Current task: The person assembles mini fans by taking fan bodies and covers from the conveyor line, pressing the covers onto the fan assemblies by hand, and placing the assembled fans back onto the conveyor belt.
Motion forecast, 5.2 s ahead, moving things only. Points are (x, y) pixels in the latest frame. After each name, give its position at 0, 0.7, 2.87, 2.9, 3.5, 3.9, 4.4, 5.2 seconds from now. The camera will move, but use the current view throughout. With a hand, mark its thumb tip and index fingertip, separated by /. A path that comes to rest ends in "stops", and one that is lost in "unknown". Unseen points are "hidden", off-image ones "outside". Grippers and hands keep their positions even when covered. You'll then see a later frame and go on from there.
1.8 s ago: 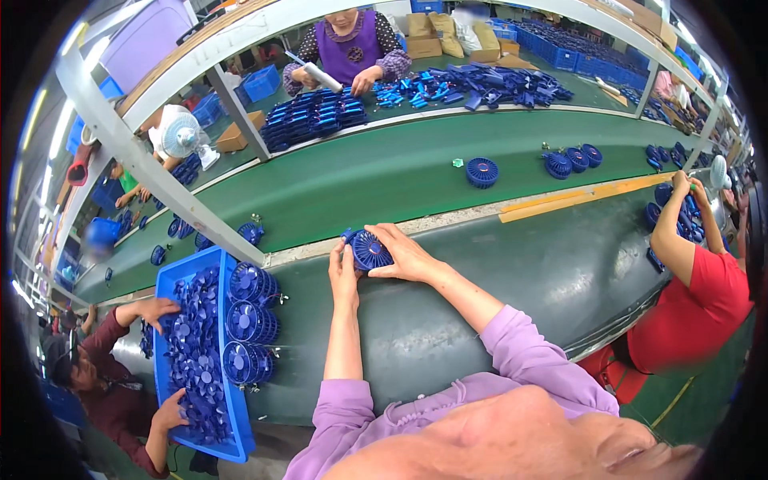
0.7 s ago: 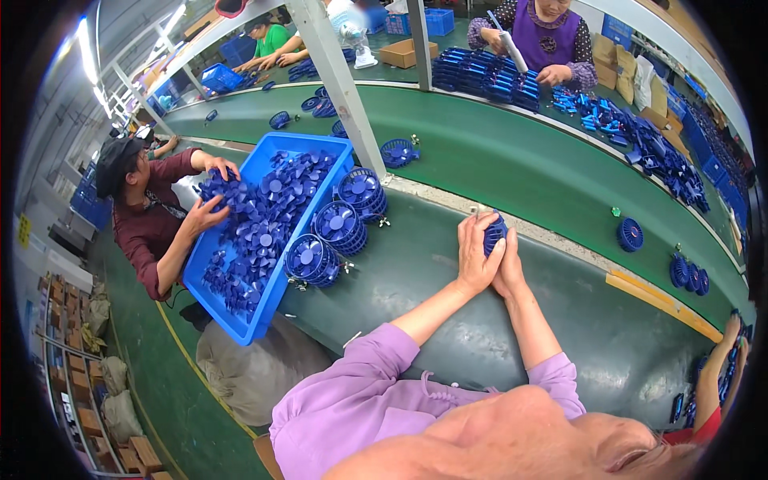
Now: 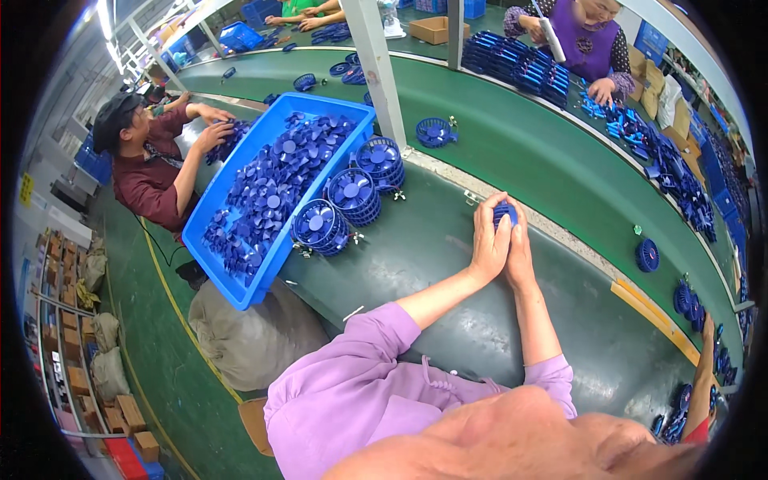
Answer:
blue mini fan with cover: (505, 215) (558, 314) stops
left hand: (505, 218)/(500, 196) (553, 266)/(565, 265) (411, 385)/(507, 366) (418, 382)/(509, 365) (431, 374)/(520, 366) (411, 364)/(508, 342) (404, 352)/(497, 347) (441, 378)/(482, 396)
right hand: (518, 222)/(508, 200) (554, 224)/(562, 212) (553, 221)/(554, 216) stops

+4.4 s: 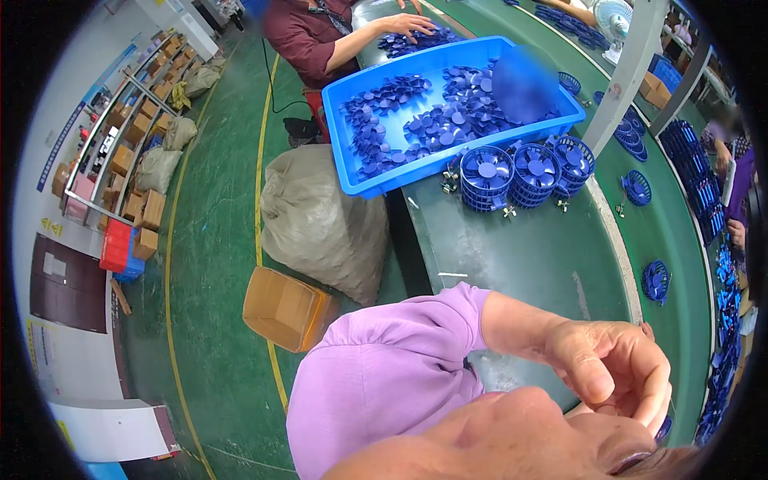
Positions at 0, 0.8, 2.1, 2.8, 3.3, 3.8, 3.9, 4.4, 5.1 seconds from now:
blue fan body: (655, 281) (655, 281) (654, 341) (623, 258) (583, 247) stops
blue fan body: (636, 188) (636, 188) (674, 337) (633, 262) (597, 247) (637, 288) (641, 290) (636, 269) (635, 269)
round blue fan cover: hidden hidden (669, 204) (669, 204) (669, 204) (669, 204) (669, 204) (669, 204) (669, 224)
left hand: (606, 391)/(643, 425) (586, 426)/(575, 455) (658, 345)/(687, 326) (611, 273)/(646, 245) (591, 229)/(597, 217) (637, 258)/(636, 264) (638, 262)/(639, 275) (624, 241)/(641, 253) (623, 242)/(636, 258)
right hand: (639, 329)/(642, 325) (637, 330)/(641, 326) (629, 328)/(633, 326) (632, 320)/(632, 320) (632, 322)/(635, 319) (631, 325)/(636, 322) (629, 325)/(636, 321) (655, 262)/(672, 251) (655, 224)/(670, 215)

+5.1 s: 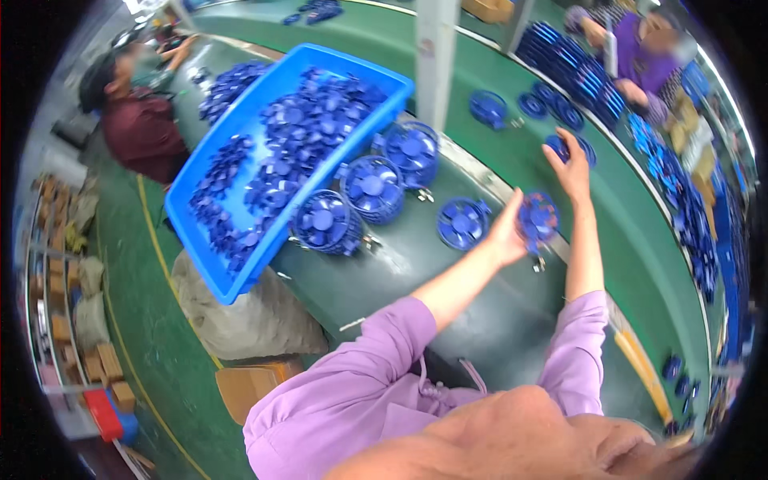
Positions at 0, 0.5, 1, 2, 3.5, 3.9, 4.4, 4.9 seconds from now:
blue fan body: (539, 217) (547, 243) (574, 244) (675, 293) stops
blue fan body: (487, 108) (487, 108) (487, 108) (531, 157) (547, 201) (546, 201) (562, 208) (588, 259)
round blue fan cover: (559, 149) (556, 247) (575, 242) (677, 293) stops
round blue fan cover: hidden (585, 165) (585, 165) (592, 190) (461, 341) stops
round blue fan cover: hidden hidden hidden hidden (592, 174) (571, 233) stops
round blue fan cover: hidden hidden hidden hidden (604, 193) (564, 274) stops
round blue fan cover: hidden hidden hidden hidden (635, 191) (631, 193) (615, 241) (613, 266)
left hand: (515, 188)/(538, 195) (525, 201)/(545, 210) (543, 231)/(537, 205) (519, 138)/(511, 130) (519, 185)/(524, 178) (521, 184)/(524, 179) (536, 186)/(541, 180) (581, 231)/(575, 231)
right hand: (544, 149)/(558, 131) (518, 253)/(548, 211) (552, 229)/(546, 206) (582, 178)/(598, 167) (586, 192)/(583, 186) (618, 186)/(635, 174) (608, 245)/(617, 232) (619, 262)/(608, 258)

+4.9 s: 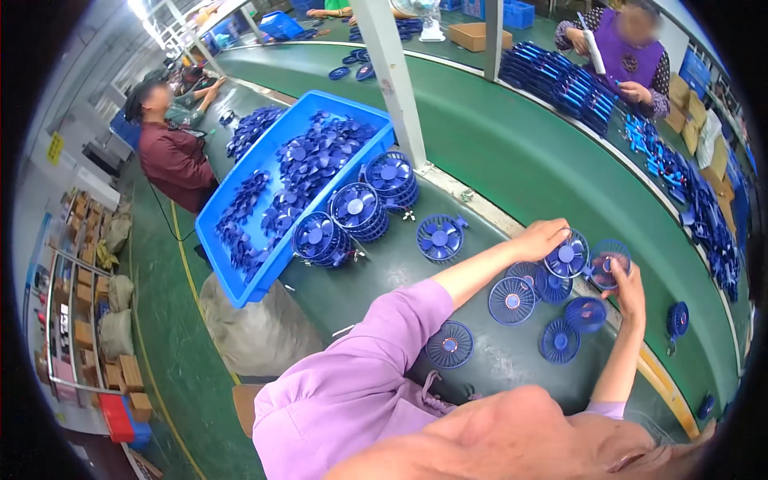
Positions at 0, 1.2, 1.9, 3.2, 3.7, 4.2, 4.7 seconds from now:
blue fan body: (565, 253) (505, 255) (515, 255) (532, 246) (556, 238) (564, 237) (551, 236)
round blue fan cover: (608, 264) (513, 256) (522, 255) (539, 244) (563, 236) (571, 234) (558, 233)
left hand: (567, 232)/(564, 234) (498, 222)/(526, 233) (501, 232)/(516, 230) (520, 259)/(523, 240) (532, 265)/(531, 244) (540, 275)/(539, 255) (529, 246)/(529, 231)
right hand: (613, 258)/(603, 257) (493, 272)/(527, 233) (514, 276)/(537, 226) (538, 267)/(538, 230) (542, 263)/(527, 231) (577, 255)/(549, 235) (535, 268)/(549, 222)

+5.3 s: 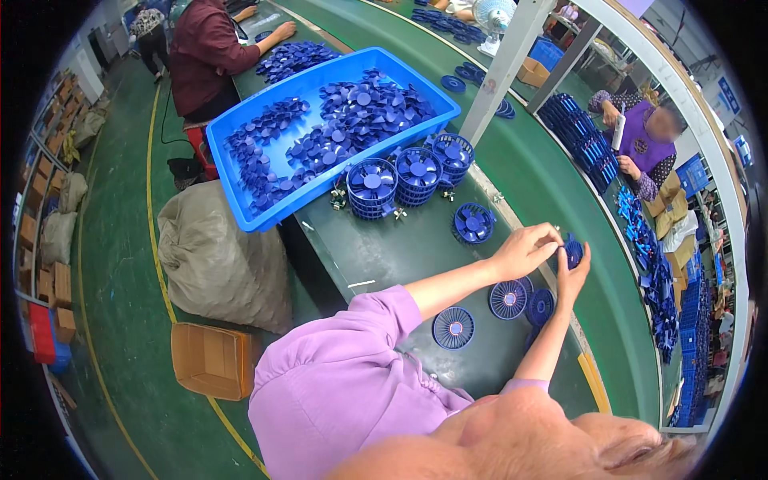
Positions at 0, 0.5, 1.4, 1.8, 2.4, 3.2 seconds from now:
blue fan body: (473, 223) (473, 223) (473, 223) (473, 223) (466, 221) (537, 244)
blue fan body: (571, 252) (607, 321) stops
round blue fan cover: (508, 299) (508, 299) (504, 295) (505, 295) (471, 218) (546, 243)
round blue fan cover: (575, 252) (611, 320) stops
left hand: (555, 249)/(556, 245) (498, 349)/(535, 344) (497, 384)/(537, 376) (497, 375)/(530, 378) (563, 357)/(568, 368) (544, 211)/(555, 235)
right hand: (564, 250)/(587, 242) (513, 282)/(522, 266) (500, 303)/(519, 273) (490, 310)/(508, 273) (452, 234)/(475, 203) (532, 264)/(560, 218)

